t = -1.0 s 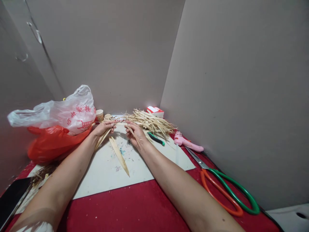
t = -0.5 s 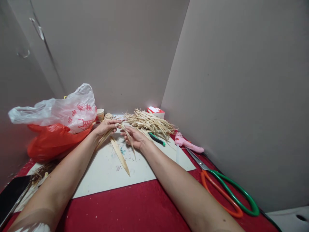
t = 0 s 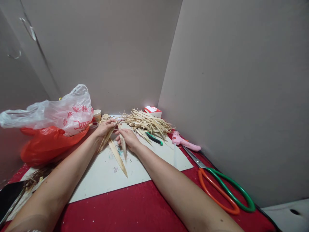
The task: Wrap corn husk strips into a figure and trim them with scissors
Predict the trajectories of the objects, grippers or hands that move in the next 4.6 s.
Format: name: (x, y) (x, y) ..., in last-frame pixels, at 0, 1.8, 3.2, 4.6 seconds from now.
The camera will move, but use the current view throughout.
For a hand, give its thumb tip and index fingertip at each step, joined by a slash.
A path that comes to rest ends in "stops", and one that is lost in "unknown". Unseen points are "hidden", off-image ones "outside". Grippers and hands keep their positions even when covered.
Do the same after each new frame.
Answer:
scissors with orange and green handles: (210, 174) (238, 193) (139, 142) (137, 144)
bunch of narrow corn husks: (106, 137) (109, 144) (116, 140) (99, 142)
left hand: (118, 125)/(116, 123) (122, 126)/(119, 124) (125, 126)/(122, 125) (114, 129)/(114, 129)
right hand: (119, 130)/(117, 134) (246, 209)/(244, 190) (135, 148)/(143, 145) (136, 150)/(145, 149)

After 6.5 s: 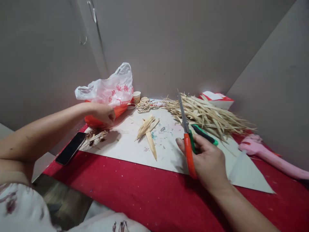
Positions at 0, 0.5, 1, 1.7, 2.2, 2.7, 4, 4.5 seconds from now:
scissors with orange and green handles: (187, 137) (192, 132) (188, 133) (189, 132) (185, 142) outside (304, 211) (304, 211)
bunch of narrow corn husks: (146, 127) (151, 126) (153, 128) (153, 128) (147, 136) (146, 123) (158, 128) (153, 126)
wide pointed corn husk: (151, 144) (151, 144) (141, 138) (139, 136) (143, 140) (140, 127) hidden hidden
left hand: (113, 118)/(113, 114) (156, 129)/(147, 129) (150, 123)/(145, 122) (158, 116)/(150, 117) (166, 132)/(161, 118) (157, 121)/(157, 113) (167, 124)/(169, 119) (160, 117)/(162, 116)
right hand: (175, 139)/(186, 149) (180, 137)/(190, 145) (177, 139)/(189, 147) (179, 135)/(184, 143) (183, 148)/(191, 151) outside (162, 114)/(165, 119) (161, 113)/(162, 115)

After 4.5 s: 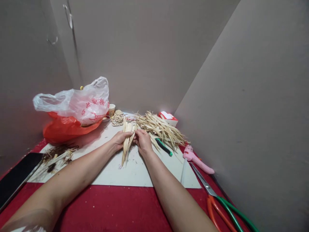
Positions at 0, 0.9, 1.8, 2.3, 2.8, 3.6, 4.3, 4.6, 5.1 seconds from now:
bunch of narrow corn husks: (127, 142) (123, 137) (124, 139) (124, 139) (124, 139) (122, 138) stops
left hand: (134, 134)/(135, 133) (129, 132)/(129, 132) (133, 131)/(131, 130) (131, 131)/(131, 130) (132, 131)/(131, 130) (131, 132)/(130, 132) stops
right hand: (134, 130)/(135, 132) (132, 134)/(133, 133) (131, 132)/(133, 134) (130, 132)/(133, 134) stops

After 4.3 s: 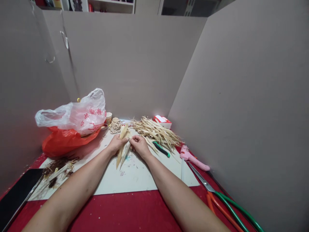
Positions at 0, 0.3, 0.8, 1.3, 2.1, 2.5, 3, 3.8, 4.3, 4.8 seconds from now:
bunch of narrow corn husks: (121, 145) (121, 145) (121, 144) (115, 138) (120, 143) (120, 143) (120, 143) (117, 139) (122, 143) (120, 142)
thin pale corn husk strip: hidden hidden hidden hidden (126, 148) (130, 149) (130, 149) (184, 119) (135, 147) hidden
left hand: (130, 139)/(129, 140) (131, 140)/(129, 139) (131, 139)/(128, 139) (121, 131)/(119, 131) (129, 135)/(127, 136) (130, 138)/(127, 137) (131, 140)/(127, 138) (123, 132)/(121, 133) (132, 139)/(128, 137) (124, 131)/(125, 133)
right hand: (129, 140)/(131, 142) (128, 141)/(132, 143) (129, 140)/(132, 142) (143, 134)/(145, 135) (125, 138)/(131, 140) (129, 137)/(135, 140) (130, 137)/(134, 141) (179, 118)/(183, 120) (131, 140)/(132, 137) unknown

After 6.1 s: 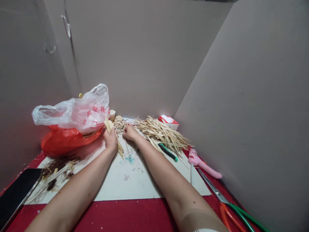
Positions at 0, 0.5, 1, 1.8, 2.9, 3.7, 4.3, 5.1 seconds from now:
bunch of narrow corn husks: (114, 137) (119, 139) (122, 139) (123, 140) (118, 136) (122, 144) stops
wide pointed corn husk: hidden hidden (125, 144) (126, 149) (124, 148) (134, 150) (129, 152) (132, 152)
left hand: (114, 128)/(114, 130) (120, 130)/(120, 130) (129, 133)/(127, 132) (130, 138)/(129, 133) (127, 138)/(125, 135) (129, 134)/(128, 134) (128, 132)/(126, 133) (131, 134)/(128, 134)
right hand: (123, 136)/(124, 136) (163, 120)/(162, 120) (149, 120)/(149, 122) (126, 129)/(128, 133) (129, 134)/(131, 134) (132, 132)/(134, 130) (128, 132)/(130, 127) (131, 130)/(132, 131)

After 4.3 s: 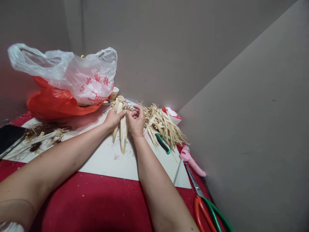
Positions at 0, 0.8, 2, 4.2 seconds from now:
wide pointed corn husk: (124, 133) (127, 133) (131, 135) hidden
right hand: (127, 112)/(131, 108) (132, 110)/(132, 112) (128, 115)/(128, 117) (152, 103)/(152, 105)

